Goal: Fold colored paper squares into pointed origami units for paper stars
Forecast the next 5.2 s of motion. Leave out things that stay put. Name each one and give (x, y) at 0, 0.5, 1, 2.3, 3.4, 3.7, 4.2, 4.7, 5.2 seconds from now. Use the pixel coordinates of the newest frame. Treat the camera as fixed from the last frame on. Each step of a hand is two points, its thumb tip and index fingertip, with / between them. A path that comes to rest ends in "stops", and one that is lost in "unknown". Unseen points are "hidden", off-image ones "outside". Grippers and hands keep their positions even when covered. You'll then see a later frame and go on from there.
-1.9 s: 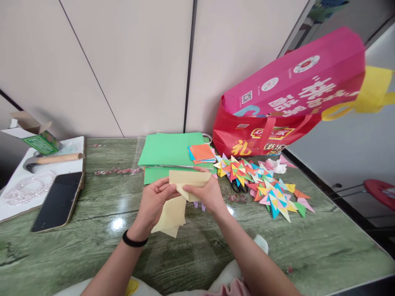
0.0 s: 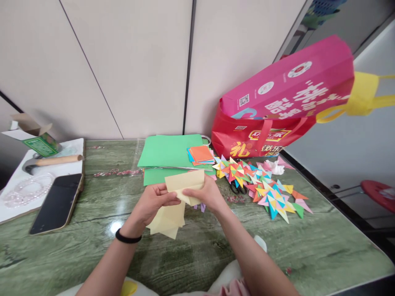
pale yellow paper square: (186, 184) (186, 186) (185, 189) (177, 173) (182, 196) (180, 198) (176, 202) stops
left hand: (180, 195)/(182, 188) (182, 198)/(182, 197) (186, 203)/(185, 206) (180, 187)/(184, 186) (178, 189)/(177, 190) (176, 186)/(175, 187) (174, 183)/(174, 186) (176, 184)/(177, 185) (180, 191)/(180, 190)
right hand: (183, 192)/(188, 175) (184, 193)/(189, 176) (185, 196)/(188, 178) (187, 185)/(198, 161) (190, 184)/(184, 178) (185, 186)/(182, 177) (187, 188)/(176, 184) (180, 191)/(181, 183) (182, 190)/(182, 183)

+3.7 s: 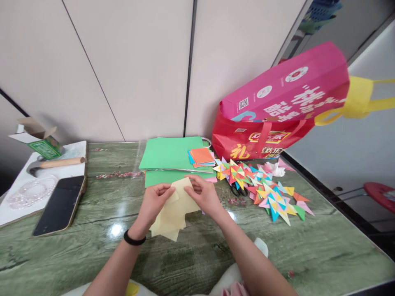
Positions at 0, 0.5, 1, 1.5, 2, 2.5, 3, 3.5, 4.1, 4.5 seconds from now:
pale yellow paper square: (181, 200) (177, 203) (177, 204) (179, 204) (180, 204) (180, 205) (182, 210) (182, 213) (180, 208) (181, 209)
left hand: (177, 188)/(176, 189) (175, 185)/(175, 188) (177, 186)/(178, 187) (181, 192)/(181, 192) (183, 194)/(181, 192) (183, 195)/(180, 194) (185, 201)/(182, 202) (185, 203)/(183, 204) (183, 200)/(181, 199) (184, 200)/(181, 199)
right hand: (186, 188)/(183, 178) (188, 189)/(177, 186) (182, 193)/(182, 184) (183, 191)/(183, 185) (183, 192)/(183, 187) (182, 193)/(184, 188) (182, 192)/(181, 191) (183, 190)/(183, 193) stops

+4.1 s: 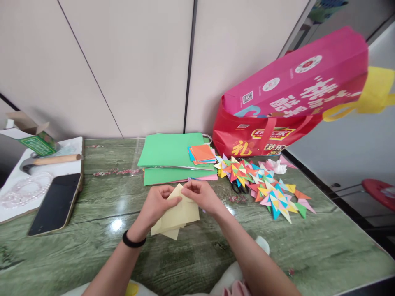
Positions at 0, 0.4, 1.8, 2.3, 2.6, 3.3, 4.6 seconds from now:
left hand: (183, 199)/(181, 198) (184, 199)/(181, 199) (185, 197)/(181, 204) (184, 198)/(180, 204) (185, 197)/(179, 205) (185, 199)/(173, 207) (178, 192)/(176, 195)
right hand: (181, 191)/(184, 194) (182, 190)/(185, 194) (180, 193)/(181, 197) (181, 193)/(181, 197) (181, 193)/(181, 197) (180, 191)/(181, 196) (188, 195)/(182, 185)

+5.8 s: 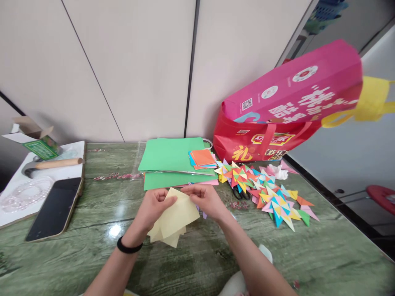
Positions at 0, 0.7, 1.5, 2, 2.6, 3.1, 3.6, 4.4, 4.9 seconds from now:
pale yellow paper square: (178, 212) (182, 221) (183, 218) (174, 206) (178, 202) (181, 185) (181, 178) stops
left hand: (180, 197)/(176, 201) (186, 204)/(179, 211) (185, 200)/(176, 209) (174, 191)/(169, 198) (177, 191)/(175, 194) (173, 188)/(167, 172) (176, 192)/(176, 186) (175, 193)/(175, 190) (177, 193)/(177, 189)
right hand: (191, 198)/(181, 193) (182, 198)/(178, 196) (183, 195)/(181, 192) (189, 190)/(187, 188) (186, 190)/(186, 190) (193, 185)/(190, 187) (190, 189)/(183, 191) (188, 195)/(183, 198) (188, 187)/(190, 189)

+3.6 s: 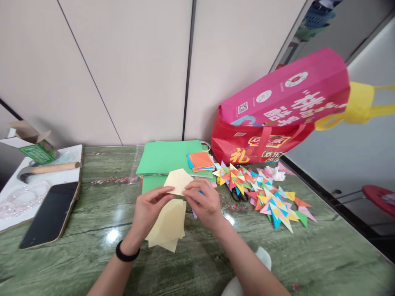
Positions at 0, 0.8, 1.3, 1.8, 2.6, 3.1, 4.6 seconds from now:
right hand: (188, 193)/(181, 194) (187, 198)/(181, 202) (186, 190)/(188, 192) stops

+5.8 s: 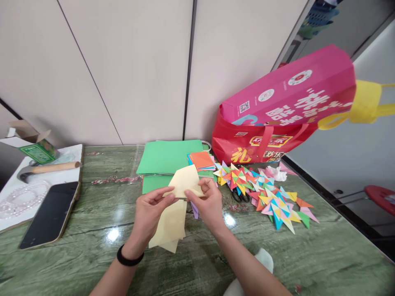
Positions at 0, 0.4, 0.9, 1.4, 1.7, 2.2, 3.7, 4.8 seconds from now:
right hand: (187, 191)/(198, 187) (186, 192)/(195, 174) (177, 200)/(179, 188) (179, 197)/(180, 188) (181, 195)/(182, 188) (180, 197)/(180, 188) (185, 188)/(182, 188) (179, 198)/(181, 188)

